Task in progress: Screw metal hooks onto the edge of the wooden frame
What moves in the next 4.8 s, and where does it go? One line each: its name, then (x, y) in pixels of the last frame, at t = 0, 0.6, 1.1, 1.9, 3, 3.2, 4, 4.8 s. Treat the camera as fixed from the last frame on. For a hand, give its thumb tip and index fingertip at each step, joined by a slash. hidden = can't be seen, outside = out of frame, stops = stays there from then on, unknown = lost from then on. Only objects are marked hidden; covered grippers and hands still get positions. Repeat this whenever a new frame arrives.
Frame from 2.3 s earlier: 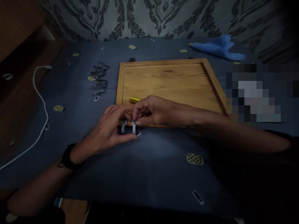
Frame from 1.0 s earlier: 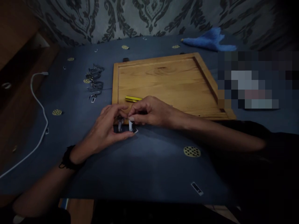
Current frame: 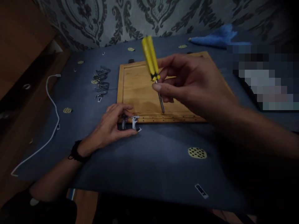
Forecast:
yellow and black screwdriver: (154, 72) (157, 83) (153, 88) (151, 92) (150, 94) (151, 93) (151, 91) (154, 91)
left hand: (138, 133)/(133, 110) (138, 133)/(133, 110) (138, 133)/(132, 110) (139, 133)/(132, 111) (139, 133)/(133, 121) stops
right hand: (151, 89)/(151, 76) (137, 95)/(147, 90) (135, 99)/(142, 94) (137, 103)/(141, 98) (137, 104)/(144, 101) stops

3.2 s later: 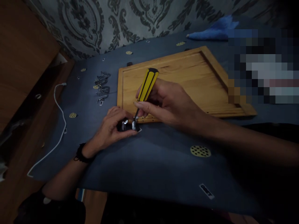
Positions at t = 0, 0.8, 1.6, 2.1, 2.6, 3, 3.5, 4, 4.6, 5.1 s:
yellow and black screwdriver: (145, 94) (145, 92) (147, 92) (145, 96) (125, 95) (124, 97) (123, 96) (126, 94) (126, 84) (131, 88)
left hand: (140, 133)/(133, 122) (139, 133)/(132, 124) (139, 134)/(133, 123) (139, 134)/(134, 123) (139, 133)/(131, 117) stops
right hand: (130, 105)/(138, 102) (131, 104)/(138, 101) (130, 104)/(138, 101) (130, 108)/(136, 103) (118, 106)/(121, 108) (114, 107)/(122, 105) (115, 106)/(122, 102) (115, 104)/(123, 103) (112, 93)/(127, 95) (119, 95)/(131, 96)

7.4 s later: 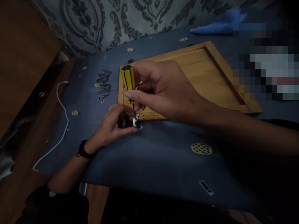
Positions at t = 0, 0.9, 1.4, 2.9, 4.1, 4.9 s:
yellow and black screwdriver: (129, 86) (128, 88) (127, 93) (129, 91) (133, 77) (129, 90)
right hand: (120, 94)/(129, 93) (120, 101)/(128, 95) (123, 102)/(132, 100) (122, 98)/(130, 96) (118, 86)/(138, 86) (119, 97)/(132, 96)

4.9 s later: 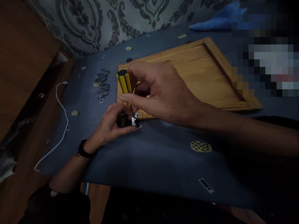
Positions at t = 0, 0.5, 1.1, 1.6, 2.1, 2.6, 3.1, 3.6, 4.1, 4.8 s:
yellow and black screwdriver: (126, 89) (125, 92) (133, 72) (129, 89) (127, 91) (124, 94) (117, 99) (117, 98) (119, 98) (120, 96)
left hand: (138, 128)/(132, 113) (139, 128)/(129, 116) (139, 129)/(130, 114) (139, 129)/(131, 114) (136, 128)/(130, 109) (134, 80)/(127, 80) (132, 94)/(123, 88) (132, 91)/(121, 88) (135, 95)/(123, 86) (135, 95)/(126, 86)
right hand: (116, 96)/(128, 95) (121, 102)/(131, 104) (115, 79)/(130, 81) (119, 95)/(132, 95) (115, 101)/(126, 100) (120, 102)/(126, 99) (128, 121)/(129, 104) (132, 127)/(133, 118) (131, 128)/(134, 119) (141, 131)/(135, 124)

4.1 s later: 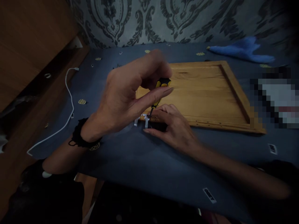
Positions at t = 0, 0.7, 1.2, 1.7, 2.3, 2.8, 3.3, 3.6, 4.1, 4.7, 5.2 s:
yellow and black screwdriver: (159, 95) (163, 93) (167, 91) (157, 80) (160, 87) (160, 88) (165, 88) (160, 91) (159, 93) (161, 92) (157, 81)
left hand: (184, 95)/(167, 84) (179, 96)/(176, 84) (177, 94)/(185, 75) (162, 82)/(161, 52) (162, 94)/(176, 63) (161, 96)/(179, 65) (168, 99)/(178, 62) (166, 94)/(171, 70) (161, 98)/(179, 68) (168, 99)/(180, 81) (167, 82)/(176, 53)
right hand: (143, 128)/(147, 119) (153, 133)/(149, 125) (155, 129)/(145, 126) (157, 128)/(145, 126) stops

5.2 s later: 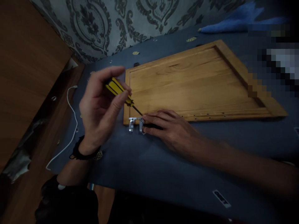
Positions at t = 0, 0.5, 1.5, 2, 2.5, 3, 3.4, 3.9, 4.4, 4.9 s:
yellow and black screwdriver: (122, 94) (126, 120) (131, 123) (132, 124) (83, 87) (113, 95) (132, 101) stops
left hand: (133, 93)/(128, 68) (139, 134)/(138, 114) (143, 133)/(140, 121) (143, 133)/(139, 121) (97, 82)/(103, 85) unknown

